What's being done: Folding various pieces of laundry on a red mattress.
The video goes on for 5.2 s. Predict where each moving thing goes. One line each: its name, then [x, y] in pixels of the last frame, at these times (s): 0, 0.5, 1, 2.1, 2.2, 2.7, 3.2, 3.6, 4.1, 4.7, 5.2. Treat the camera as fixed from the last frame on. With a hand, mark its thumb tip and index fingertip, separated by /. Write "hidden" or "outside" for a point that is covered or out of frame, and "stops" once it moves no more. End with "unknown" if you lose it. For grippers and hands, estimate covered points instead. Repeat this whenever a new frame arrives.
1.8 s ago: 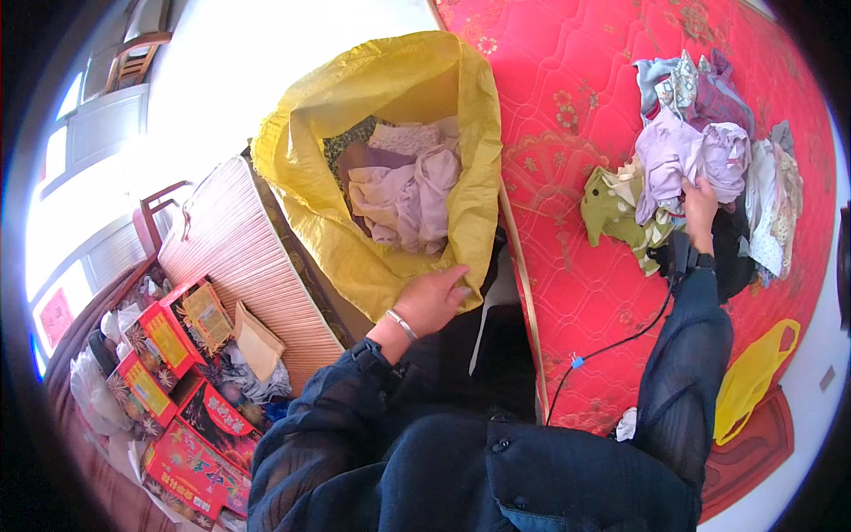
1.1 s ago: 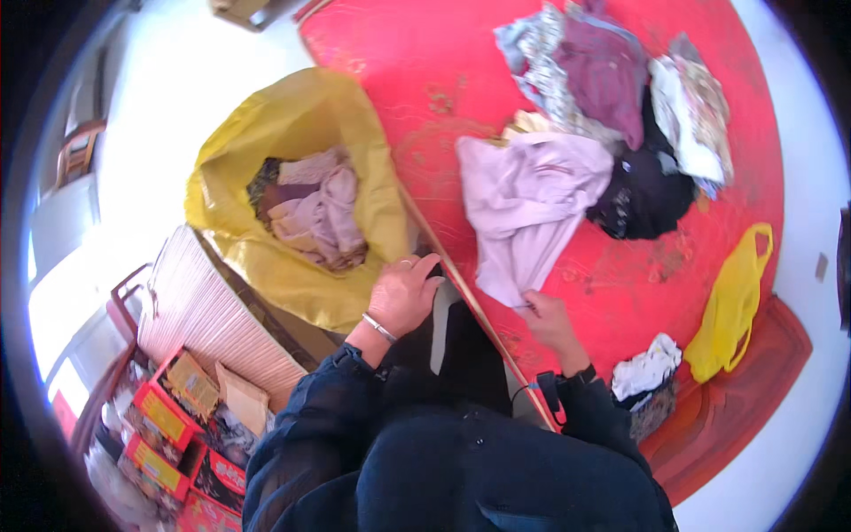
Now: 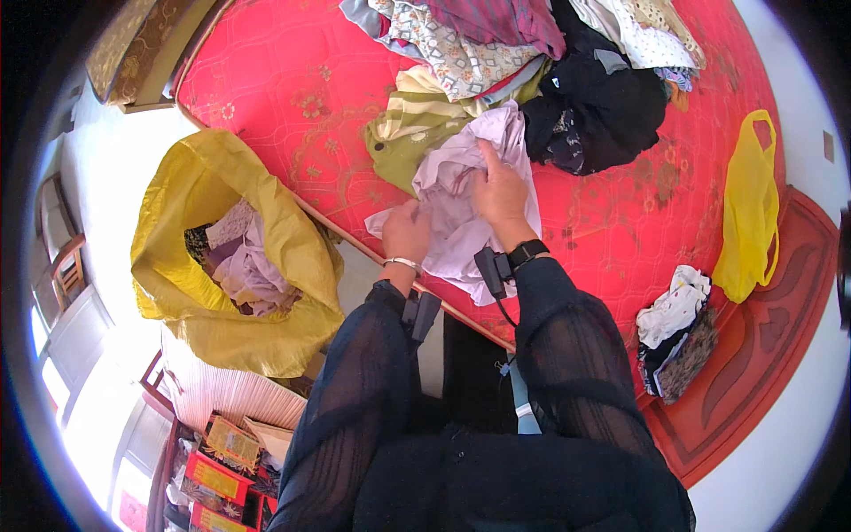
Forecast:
lilac T-shirt with lettering: [465, 199] [549, 188] [818, 364] [788, 429] [789, 426] hidden hidden [793, 359] [789, 317] [673, 300] [578, 259]
left hand: [428, 213]/[416, 205] [454, 212]/[449, 202] unknown
right hand: [479, 174]/[485, 144] [666, 161]/[659, 147] unknown

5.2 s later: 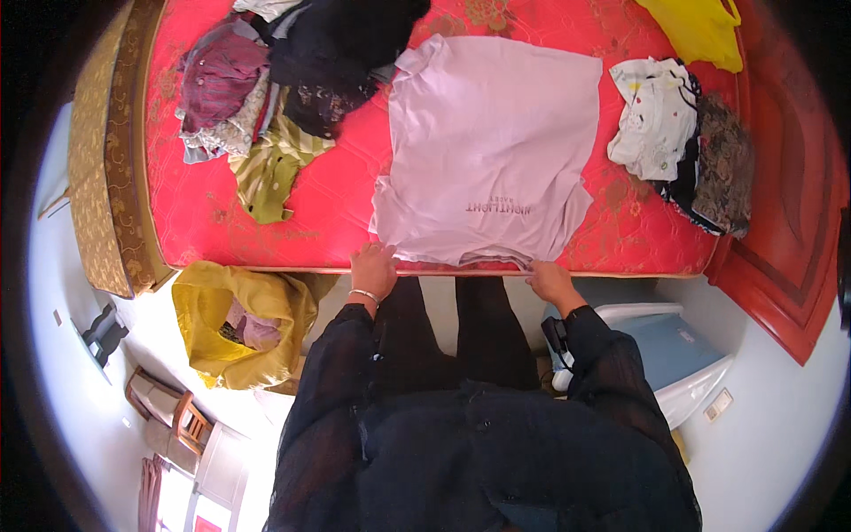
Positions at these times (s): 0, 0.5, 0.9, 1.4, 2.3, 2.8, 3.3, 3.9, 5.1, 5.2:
lilac T-shirt with lettering: [485, 149] [483, 154] [484, 157] [487, 155] [496, 158] [490, 155] [485, 156] [422, 190] [230, 321] [217, 326]
left hand: [395, 258]/[393, 252] [457, 263]/[452, 253] [444, 275]/[444, 269] [435, 258]/[426, 252] [373, 230]/[362, 226] [374, 227]/[358, 212] [472, 207]/[458, 191] [423, 237]/[423, 232] [240, 326]/[238, 320] [230, 332]/[227, 324]
right hand: [529, 277]/[531, 268] [528, 266]/[534, 258] [533, 275]/[539, 276] [568, 231]/[577, 219] [582, 253]/[584, 252] [565, 229]/[574, 217] [513, 198]/[517, 195] [421, 269]/[418, 264] [310, 278]/[309, 272] [306, 276]/[304, 269]

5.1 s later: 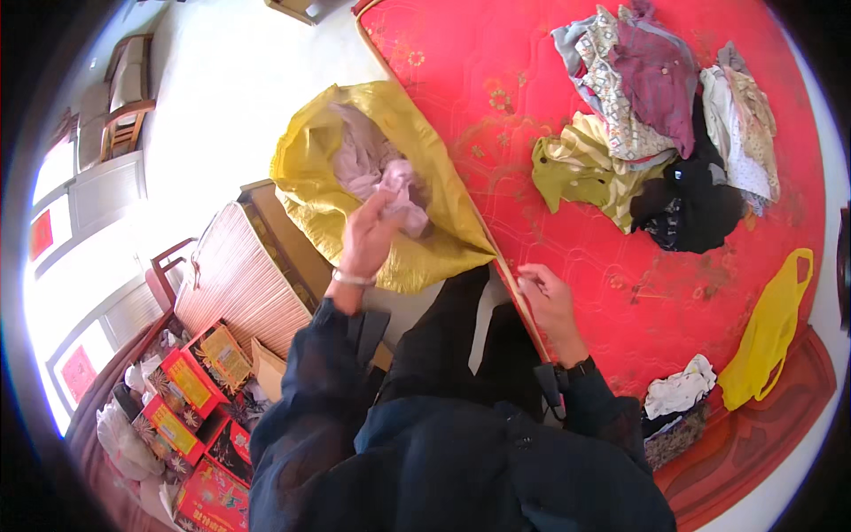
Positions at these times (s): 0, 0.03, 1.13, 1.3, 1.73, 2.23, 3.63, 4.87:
lilac T-shirt with lettering: [396, 193] [399, 192] [787, 423] [794, 438] [772, 469] [716, 481] [765, 425] [772, 438]
right hand: [522, 281]/[519, 271] [525, 279]/[522, 266] [787, 447]/[792, 432] unknown

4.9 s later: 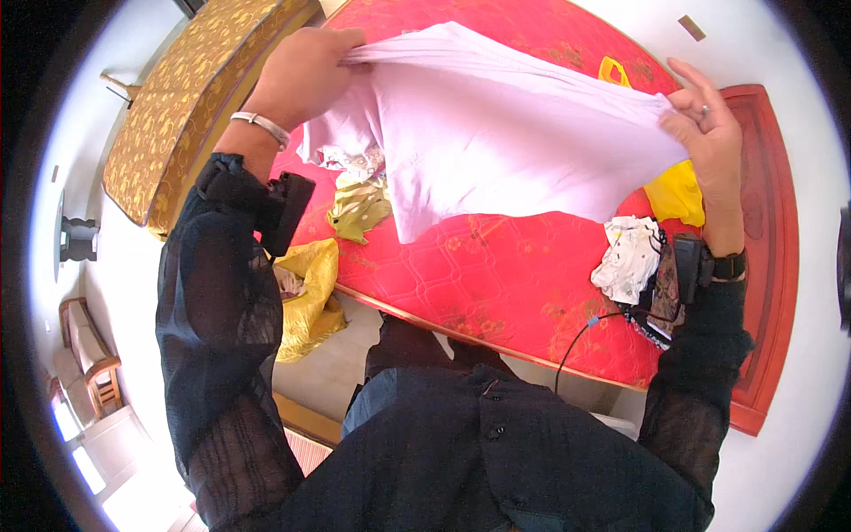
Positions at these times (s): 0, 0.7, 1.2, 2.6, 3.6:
lilac T-shirt with lettering: [499, 133] [637, 127] [546, 224] [518, 259] [510, 255]
left hand: [354, 61]/[362, 45] outside [441, 261]/[449, 258] [445, 250]/[444, 241] [406, 254]/[407, 252]
right hand: [667, 112]/[670, 74] [779, 179]/[787, 167] [577, 321]/[573, 319] [537, 341]/[545, 334] [510, 362]/[512, 362]

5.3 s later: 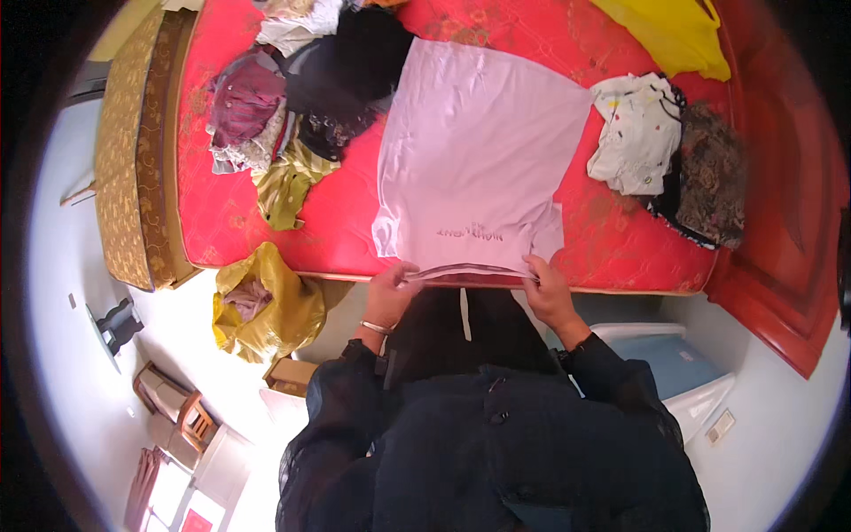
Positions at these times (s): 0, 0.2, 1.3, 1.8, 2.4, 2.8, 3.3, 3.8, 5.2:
lilac T-shirt with lettering: [476, 157] [465, 159] [457, 155] [499, 188] [517, 73] [528, 173] [482, 191] [484, 146] [492, 158]
left hand: [413, 279]/[415, 271] [412, 278]/[408, 268] [460, 236]/[460, 209] [414, 223]/[418, 198] outside [313, 128]/[337, 94] [406, 276]/[411, 272] [426, 152]/[431, 142] [467, 182]/[485, 191]
right hand: [526, 278]/[525, 269] [529, 276]/[526, 267] [524, 209]/[523, 171] [706, 211]/[711, 174] unknown

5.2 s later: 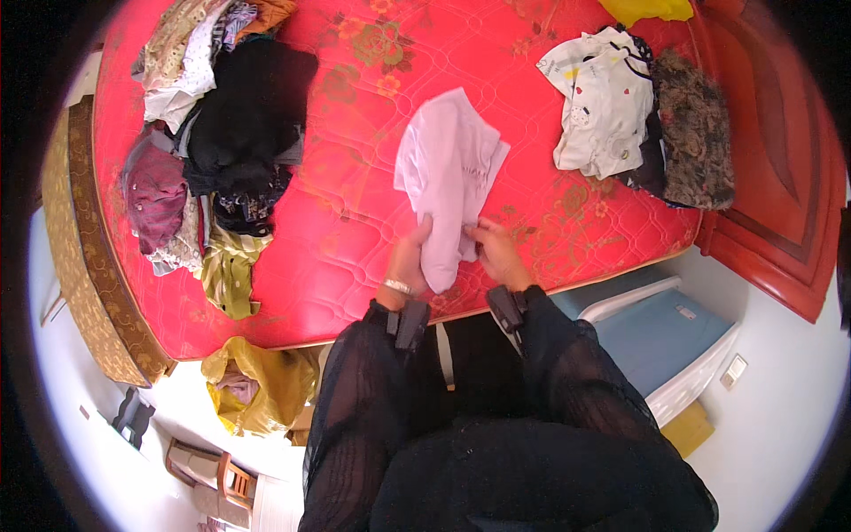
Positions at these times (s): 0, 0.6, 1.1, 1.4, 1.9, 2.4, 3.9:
lilac T-shirt with lettering: [449, 180] [432, 317] [469, 304] [674, 195] [718, 151] stops
black garment with grey trim: [250, 113] [250, 113] [250, 113] [250, 113] [250, 113] [250, 113] [427, 200]
white patterned top with black trim: [600, 104] [600, 104] [600, 104] [600, 104] [600, 104] [600, 104] [562, 137]
left hand: [426, 216]/[450, 218] [399, 324]/[430, 319] [440, 322]/[464, 315] [621, 247]/[629, 241] [571, 229]/[571, 228] [485, 223]/[486, 224] [471, 307]/[469, 295]
right hand: [470, 224]/[459, 219] [448, 328]/[418, 317] [481, 306]/[469, 278] [693, 228]/[687, 185] [715, 200]/[713, 190] [672, 239]/[672, 234] [504, 207]/[501, 191]

